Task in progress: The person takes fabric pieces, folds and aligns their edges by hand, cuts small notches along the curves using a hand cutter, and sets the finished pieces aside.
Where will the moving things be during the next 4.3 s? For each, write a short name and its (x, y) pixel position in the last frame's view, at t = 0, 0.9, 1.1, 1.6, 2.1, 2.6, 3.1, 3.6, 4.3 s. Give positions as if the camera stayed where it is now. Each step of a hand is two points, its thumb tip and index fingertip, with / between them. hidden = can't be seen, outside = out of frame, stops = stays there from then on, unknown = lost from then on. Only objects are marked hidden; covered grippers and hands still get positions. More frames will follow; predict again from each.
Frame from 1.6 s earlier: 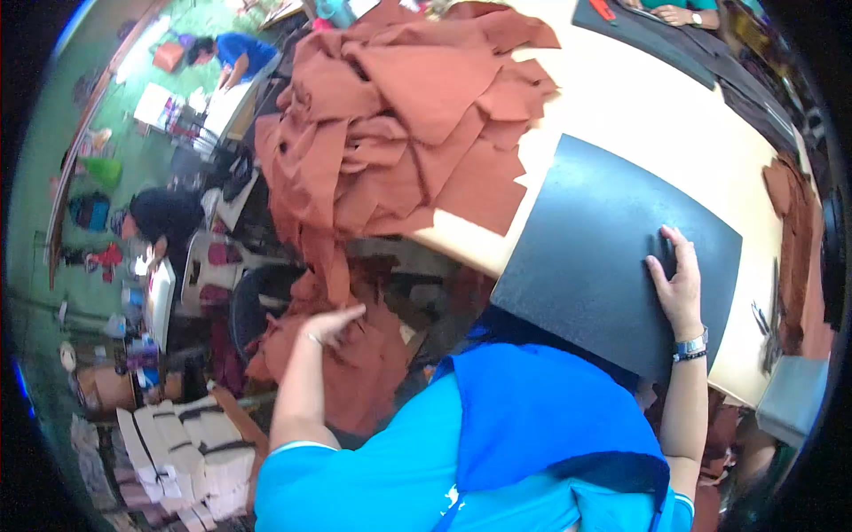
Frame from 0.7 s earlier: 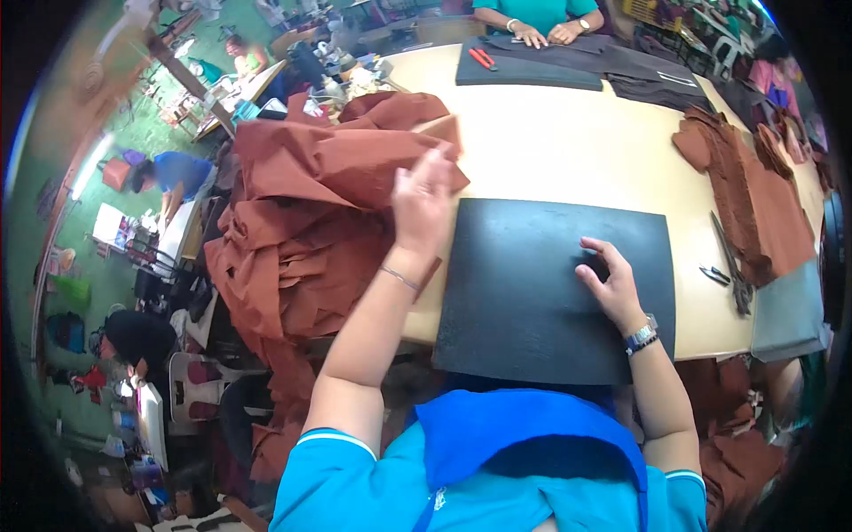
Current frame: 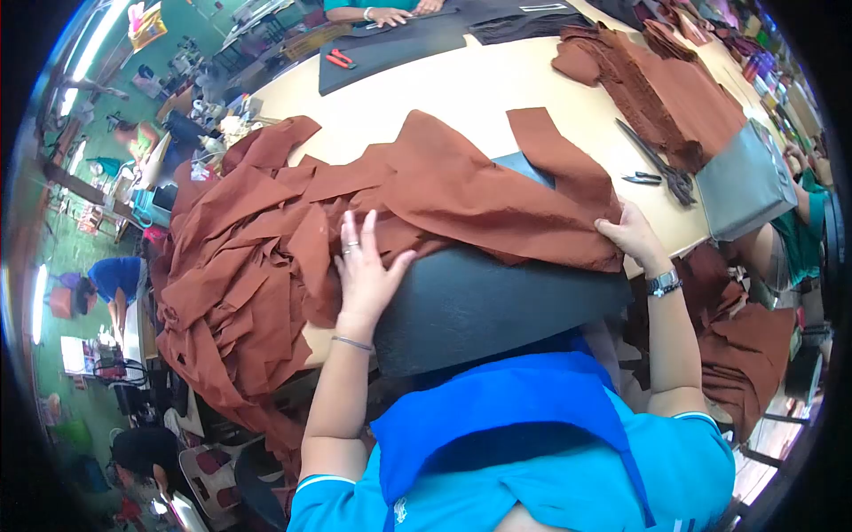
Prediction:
rust-brown fabric panel with straps: (493, 199) (428, 227) (395, 223) (414, 210) (415, 212) (432, 203) (479, 182) (470, 188) (488, 182)
crumpled rust-brown fabric piece: (330, 206) (249, 234) stops
left hand: (407, 251)/(371, 214) (398, 276)/(406, 278) (355, 272)/(365, 265) unknown
right hand: (596, 220)/(589, 191) (534, 356)/(523, 357) (518, 293)/(515, 256) (519, 279)/(520, 241) (517, 279)/(519, 241) (533, 175)/(532, 136) (596, 125)/(597, 115) (649, 182)/(650, 176) (683, 151)/(668, 150)

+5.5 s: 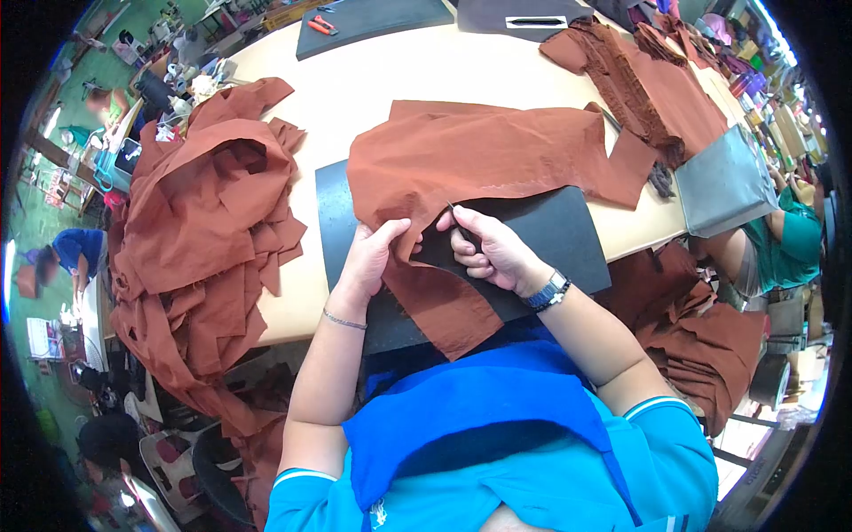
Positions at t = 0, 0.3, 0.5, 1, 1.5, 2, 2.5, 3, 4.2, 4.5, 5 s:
rust-brown fabric panel with straps: (459, 157) (460, 158) (459, 157) (474, 166) (434, 211) (430, 211) (426, 211) (395, 197) (383, 180) (383, 183) (407, 180)
small black thread snips: (462, 226) (460, 232) (464, 229) (493, 200) (486, 228) (548, 196) (553, 193) (531, 211) (491, 199) (490, 200) (567, 179)
left hand: (403, 215)/(407, 210) (402, 216)/(408, 212) (401, 216)/(406, 211) (420, 292)/(417, 255) (411, 234)/(394, 194) unknown
right hand: (459, 207)/(441, 228) (456, 209)/(441, 232) (462, 214)/(445, 234) (467, 224)/(487, 197) (477, 239)/(478, 217) (531, 200)/(535, 191) (532, 199)/(538, 188) (521, 186)/(505, 204) (484, 181)/(471, 202) (481, 182)/(470, 201) (558, 160)/(549, 164)

